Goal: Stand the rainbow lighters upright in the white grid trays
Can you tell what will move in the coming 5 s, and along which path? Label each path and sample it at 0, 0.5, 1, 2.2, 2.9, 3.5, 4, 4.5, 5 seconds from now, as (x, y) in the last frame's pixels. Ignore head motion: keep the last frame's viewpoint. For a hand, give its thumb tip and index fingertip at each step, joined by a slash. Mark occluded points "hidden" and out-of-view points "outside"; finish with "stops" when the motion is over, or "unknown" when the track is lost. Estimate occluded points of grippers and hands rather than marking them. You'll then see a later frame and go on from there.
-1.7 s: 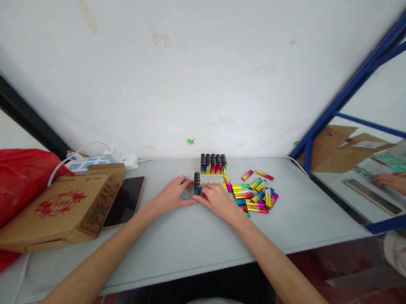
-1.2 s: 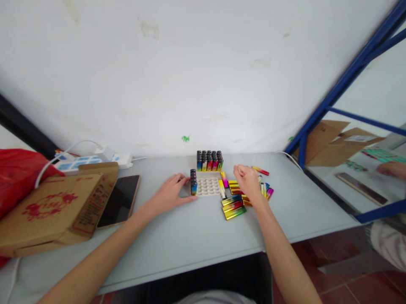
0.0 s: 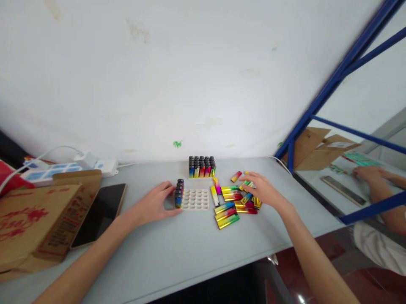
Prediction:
green rainbow lighter: (246, 183) (242, 184) (225, 169) (193, 190) (189, 185) stops
magenta rainbow lighter: (217, 187) (217, 187) (217, 187) hidden hidden (215, 182) (217, 172) (212, 180) (209, 185)
right hand: (242, 187)/(238, 185) (235, 190)/(236, 186) (226, 160)/(224, 161) (190, 184)/(195, 190) (189, 190)/(190, 184) (214, 182)/(214, 179) (216, 171)/(221, 172) (203, 176)/(206, 185) (201, 182)/(206, 191)

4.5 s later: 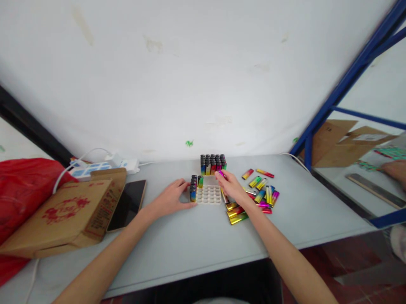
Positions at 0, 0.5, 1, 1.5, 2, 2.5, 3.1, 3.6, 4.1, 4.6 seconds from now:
magenta rainbow lighter: (223, 177) (220, 181) (204, 186) (203, 184) stops
red rainbow lighter: (247, 174) (247, 174) (247, 174) (247, 174) (244, 175) (240, 176) (232, 172) (220, 180) (206, 189) (201, 188)
right hand: (214, 173)/(217, 181) (212, 178)/(218, 187) (201, 184)/(206, 190) (199, 188)/(204, 188) (236, 171)/(240, 168) (238, 177)/(240, 169) (224, 166)/(231, 179) (212, 176)/(217, 185) (204, 183)/(210, 192) (199, 190)/(203, 191)

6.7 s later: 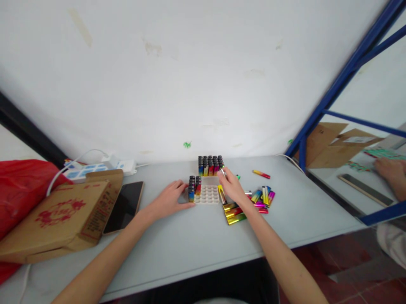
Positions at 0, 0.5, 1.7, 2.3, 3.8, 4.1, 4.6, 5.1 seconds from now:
silver and gold lighter: (223, 173) (221, 179) (198, 192) (198, 193) (198, 193) (198, 193) hidden hidden
red rainbow lighter: (261, 174) (261, 174) (261, 174) (256, 174) (214, 184) (205, 187) (198, 194) (197, 195)
right hand: (217, 171)/(218, 179) (216, 177)/(223, 186) (195, 194)/(202, 195) (258, 175)/(254, 174) (214, 172)/(212, 190) (204, 183)/(205, 186) (198, 196)/(199, 196) (197, 200)/(207, 203)

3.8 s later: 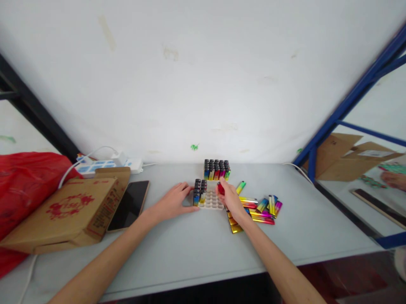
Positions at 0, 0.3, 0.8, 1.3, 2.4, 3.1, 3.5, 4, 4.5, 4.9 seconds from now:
red rainbow lighter: (221, 189) (212, 192) (204, 198) (202, 199) (199, 201) stops
green rainbow lighter: (240, 187) (240, 187) (240, 187) (240, 187) (231, 180) (229, 181) (216, 191) (210, 188) stops
right hand: (221, 176)/(218, 195) (211, 188)/(211, 190) (204, 200)/(204, 200) (202, 204)/(211, 208) (225, 177)/(228, 188) (222, 179)/(225, 189) (212, 185)/(219, 194) (210, 191)/(212, 189) (228, 191)/(228, 187) (227, 189)/(227, 188)

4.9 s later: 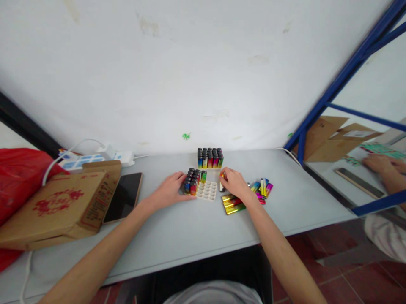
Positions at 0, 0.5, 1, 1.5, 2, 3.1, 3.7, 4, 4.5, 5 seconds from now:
silver and gold lighter: (221, 183) (225, 170) (222, 164) (220, 166) (220, 170) (203, 176) stops
green rainbow lighter: (235, 209) (235, 209) (235, 209) (235, 209) (235, 209) (235, 209) (235, 209) (232, 205) (230, 194) (230, 195)
right hand: (221, 176)/(220, 175) (229, 161)/(225, 163) (222, 166)/(224, 162) (218, 163)/(223, 176) (214, 167)/(216, 176) (199, 183)/(207, 184) (249, 177)/(247, 173) (238, 197)/(239, 181) (238, 183)/(237, 171) (269, 178)/(274, 189)

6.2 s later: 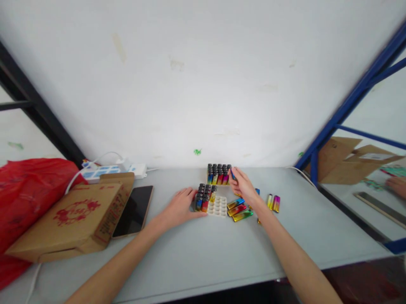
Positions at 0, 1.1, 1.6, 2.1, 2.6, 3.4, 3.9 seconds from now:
blue rainbow lighter: (233, 176) (226, 187) (219, 194) (213, 195) stops
right hand: (230, 167)/(229, 176) (226, 175)/(220, 189) (217, 189)/(221, 193) (210, 199)/(218, 202) (233, 179)/(236, 190) (244, 187)/(241, 186) (262, 181)/(260, 183)

